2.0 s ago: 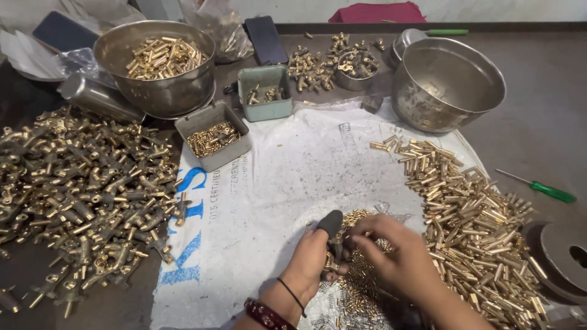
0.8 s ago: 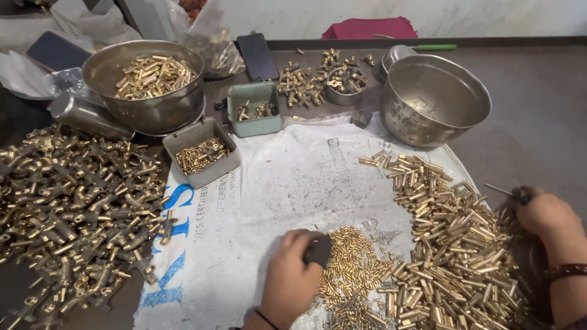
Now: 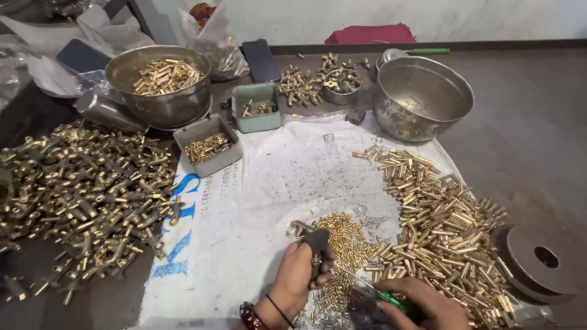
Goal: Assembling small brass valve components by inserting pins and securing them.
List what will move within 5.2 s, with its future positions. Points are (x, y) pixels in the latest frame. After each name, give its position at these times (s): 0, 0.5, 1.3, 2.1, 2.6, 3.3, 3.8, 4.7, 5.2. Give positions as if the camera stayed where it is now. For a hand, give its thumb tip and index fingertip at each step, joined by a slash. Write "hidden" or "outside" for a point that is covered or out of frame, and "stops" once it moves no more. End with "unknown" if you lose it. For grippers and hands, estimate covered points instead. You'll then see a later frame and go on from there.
green-handled screwdriver: (382, 295) (365, 313) (356, 307) (369, 298) (366, 298) stops
left hand: (318, 238)/(324, 251) (319, 240)/(326, 261) (316, 251)/(328, 260) (312, 251)/(324, 259) (316, 252)/(328, 263) stops
right hand: (382, 306)/(381, 286) (366, 315)/(363, 291) (364, 308)/(370, 294) (361, 301)/(373, 289) (361, 303)/(371, 279) (365, 303)/(375, 287) (365, 304)/(374, 289) (363, 303)/(374, 285) (360, 302)/(371, 282)

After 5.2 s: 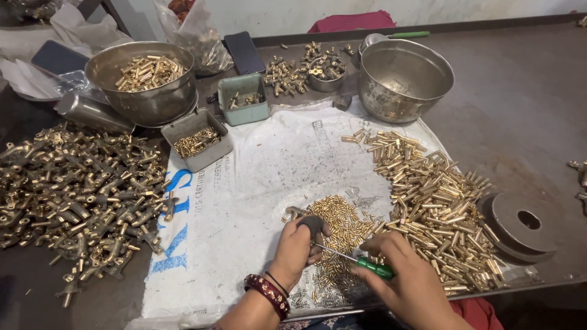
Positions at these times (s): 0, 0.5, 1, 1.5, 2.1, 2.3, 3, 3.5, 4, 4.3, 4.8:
right hand: (359, 271)/(368, 253) (358, 268)/(370, 251) (362, 272)/(368, 253) (359, 277)/(359, 265) (362, 270)/(358, 249) (360, 268)/(359, 248) (362, 272)/(360, 254) (356, 268)/(366, 253) (352, 268)/(365, 251) (355, 271)/(365, 252) (360, 271)/(367, 255)

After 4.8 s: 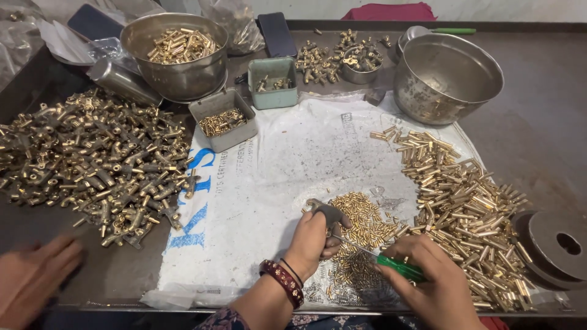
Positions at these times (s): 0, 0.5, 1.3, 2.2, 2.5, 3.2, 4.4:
green-handled screwdriver: (381, 259) (378, 263) (378, 258) (411, 235) (406, 241) (381, 274) (380, 270)
brass valve body: (331, 235) (332, 236) (332, 237) (276, 224) (258, 220) stops
brass valve body: (312, 204) (312, 204) (312, 204) (323, 199) (327, 197) (330, 248) (330, 246)
left hand: (332, 215)/(345, 226) (333, 217)/(346, 227) (334, 219)/(346, 229) (310, 207)/(310, 205) (322, 213)/(336, 204) (334, 221)/(346, 243) (329, 230)/(343, 241)
right hand: (382, 271)/(391, 256) (380, 274)/(386, 258) (376, 270)/(387, 247) (417, 243)/(412, 240) (410, 255)/(408, 239) (385, 286)/(384, 265) (377, 278)/(388, 261)

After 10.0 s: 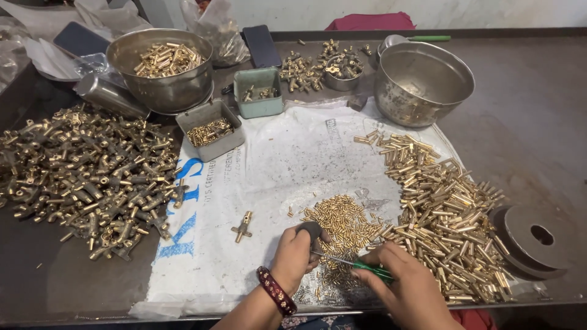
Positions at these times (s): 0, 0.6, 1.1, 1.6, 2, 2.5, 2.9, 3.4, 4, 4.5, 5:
green-handled screwdriver: (356, 265) (358, 265) (358, 267) (359, 265) (359, 265) (358, 270) (363, 273) (370, 265) (371, 261) (350, 280) (347, 283)
brass valve body: (313, 249) (312, 245) (313, 247) (313, 246) (312, 247) (315, 248) (320, 253) (214, 254) stops
brass valve body: hidden hidden hidden hidden (157, 177) (157, 177) (157, 177) (158, 175) (160, 172) (297, 268) (291, 263)
left hand: (311, 232)/(325, 242) (312, 228)/(324, 240) (313, 228)/(324, 238) (313, 226)/(326, 238) (313, 227)/(325, 238) (312, 231)/(326, 240) (315, 238)/(331, 241) (178, 175)/(172, 165) (159, 186)/(164, 169) (296, 241)/(307, 255) (288, 231)/(307, 257)
right hand: (359, 277)/(369, 258) (362, 277)/(363, 255) (360, 279)/(362, 257) (358, 275)/(365, 258) (357, 276)/(365, 258) (358, 280)/(367, 264) (365, 273)/(363, 289) (370, 273)/(373, 263) (373, 272)/(375, 262) (354, 293)/(354, 270) (350, 295)/(350, 278)

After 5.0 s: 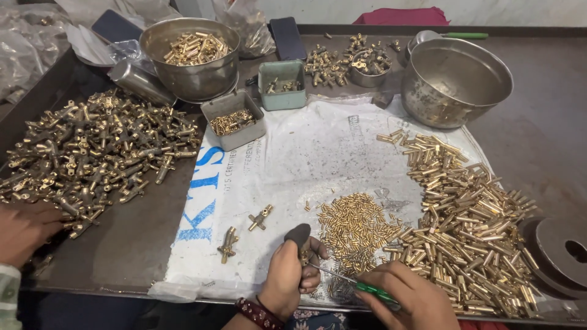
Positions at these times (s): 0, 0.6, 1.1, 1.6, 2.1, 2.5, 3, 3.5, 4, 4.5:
left hand: (303, 228)/(321, 255) (309, 243)/(322, 257) stops

